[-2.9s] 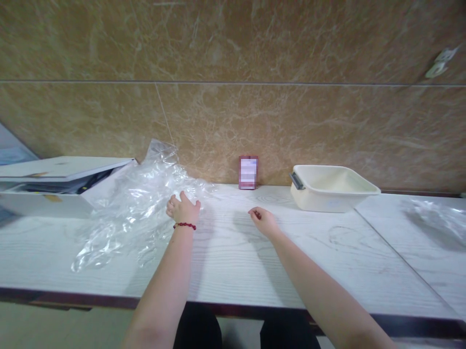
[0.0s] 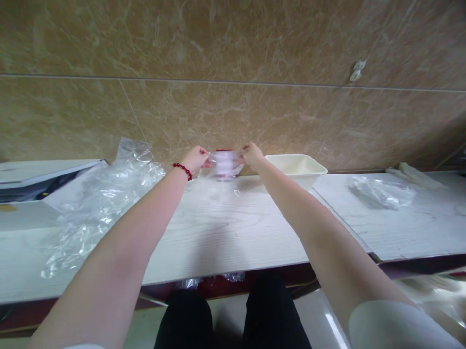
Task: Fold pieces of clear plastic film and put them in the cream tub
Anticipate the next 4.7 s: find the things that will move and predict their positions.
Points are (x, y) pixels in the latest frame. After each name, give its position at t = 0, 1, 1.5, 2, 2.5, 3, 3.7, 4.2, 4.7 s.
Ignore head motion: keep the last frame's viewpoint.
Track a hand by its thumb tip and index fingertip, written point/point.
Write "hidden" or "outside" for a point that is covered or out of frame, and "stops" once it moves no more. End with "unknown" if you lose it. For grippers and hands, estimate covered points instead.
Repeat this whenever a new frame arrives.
clear plastic film piece: (224, 176) (227, 210) (227, 212) (222, 208) (221, 211) stops
left hand: (209, 155)/(208, 154) (215, 229)/(216, 229) (226, 211)/(227, 204) (224, 207)/(219, 199) (203, 199)/(196, 195) (205, 193)/(204, 193) (213, 200)/(208, 193) (214, 207)/(213, 203) (212, 205)/(215, 202)
right hand: (236, 153)/(237, 151) (242, 225)/(240, 225) (233, 207)/(227, 204) (223, 198)/(224, 189) (237, 194)/(238, 186) (228, 201)/(230, 192) (218, 199)/(216, 193) (226, 201)/(222, 201) (229, 200)/(222, 201)

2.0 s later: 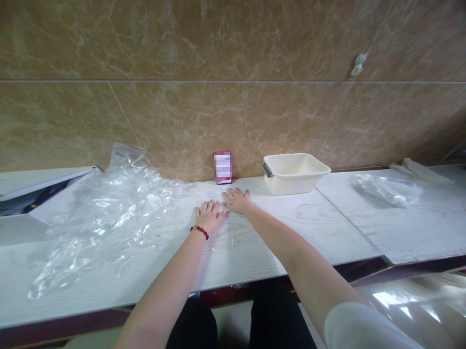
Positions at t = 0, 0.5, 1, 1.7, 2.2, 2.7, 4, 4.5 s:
left hand: (224, 212)/(219, 203) (202, 204)/(195, 200) (204, 198)/(204, 197) (213, 205)/(207, 198) (214, 212)/(213, 208) (212, 210)/(215, 207) stops
right hand: (223, 203)/(224, 193) (238, 197)/(238, 189) (229, 205)/(230, 196) (218, 203)/(216, 198) (226, 205)/(222, 206) (229, 204)/(222, 206) (222, 218)/(221, 209) (222, 218)/(221, 209)

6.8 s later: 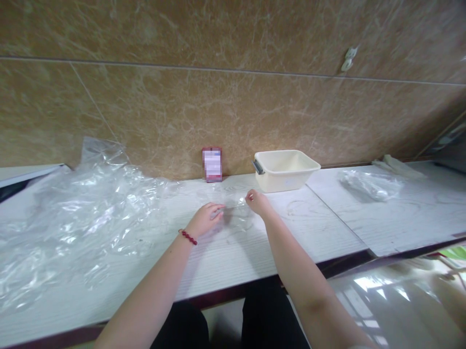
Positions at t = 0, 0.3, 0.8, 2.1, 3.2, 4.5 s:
clear plastic film piece: (229, 216) (229, 218) (228, 215) (223, 217) (216, 234) (215, 212)
left hand: (224, 213)/(226, 207) (228, 207)/(228, 202) (231, 200)/(233, 208) (209, 218)/(210, 207) (204, 269)/(206, 254) (203, 206)/(201, 208)
right hand: (247, 199)/(246, 199) (243, 206)/(241, 194) (236, 212)/(233, 202) (243, 222)/(236, 208) (245, 249)/(232, 243) (230, 204)/(231, 204)

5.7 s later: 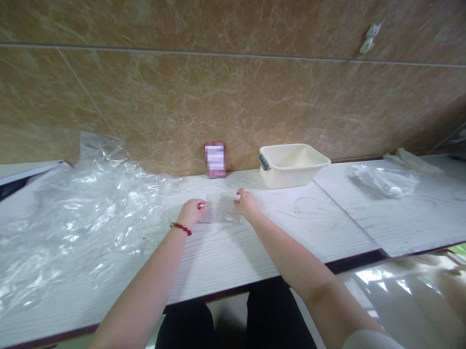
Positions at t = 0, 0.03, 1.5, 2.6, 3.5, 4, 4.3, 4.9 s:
clear plastic film piece: (219, 208) (219, 208) (217, 210) (222, 210) (223, 211) (223, 213) (224, 197) (220, 211)
left hand: (204, 208)/(206, 204) (204, 207)/(206, 203) (214, 207)/(210, 199) (227, 213)/(220, 199) (227, 214)/(220, 199) (227, 223)/(226, 202) (220, 204)/(226, 198) (210, 198)/(217, 194)
right hand: (235, 200)/(237, 194) (234, 200)/(236, 194) (217, 212)/(218, 198) (240, 211)/(246, 187) (241, 225)/(238, 223) (236, 217)/(236, 217) (236, 194)/(233, 185) (232, 199)/(229, 203)

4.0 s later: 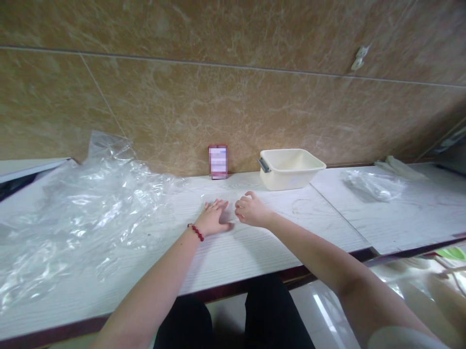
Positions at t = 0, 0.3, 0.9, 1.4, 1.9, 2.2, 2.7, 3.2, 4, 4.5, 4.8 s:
clear plastic film piece: (226, 211) (227, 196) (223, 209) (223, 207) (224, 208) (227, 207) (227, 197) (224, 199) (225, 197) (224, 199) (226, 208)
left hand: (229, 221)/(228, 201) (223, 202)/(229, 198) (214, 197)/(220, 193) (214, 204)/(218, 194) (208, 196)/(211, 199) (216, 207)/(216, 201) (215, 202)/(216, 193) (215, 201)/(215, 192) (216, 206)/(216, 193) (214, 199)/(215, 191) (219, 203)/(220, 198)
right hand: (239, 215)/(238, 215) (240, 193)/(236, 185) (235, 198)/(231, 202) (236, 198)/(231, 195) (237, 200)/(236, 199) (239, 200)/(237, 198) (239, 193)/(242, 189) (235, 199)/(232, 197) (236, 198)/(237, 191) (240, 192)/(234, 194) (238, 191)/(234, 192)

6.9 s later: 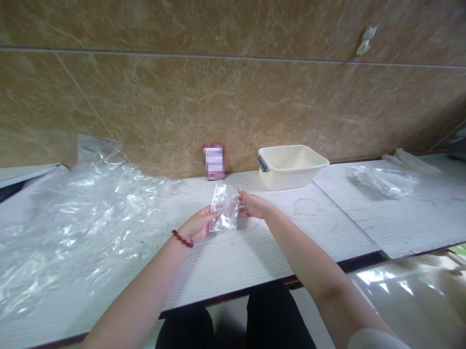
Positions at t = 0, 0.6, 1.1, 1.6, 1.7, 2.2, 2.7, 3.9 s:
left hand: (223, 214)/(228, 208) (225, 216)/(228, 206) (228, 220)/(228, 203) (228, 218)/(226, 200) (228, 220)/(226, 201) (230, 222)/(230, 203) (225, 211)/(221, 197) (223, 217)/(220, 193)
right hand: (238, 190)/(233, 201) (234, 202)/(235, 204) (233, 193)/(236, 200) (230, 197)/(232, 199) (230, 200)/(233, 198) (230, 197)/(234, 197) (229, 200)/(230, 208) (233, 199)/(235, 201)

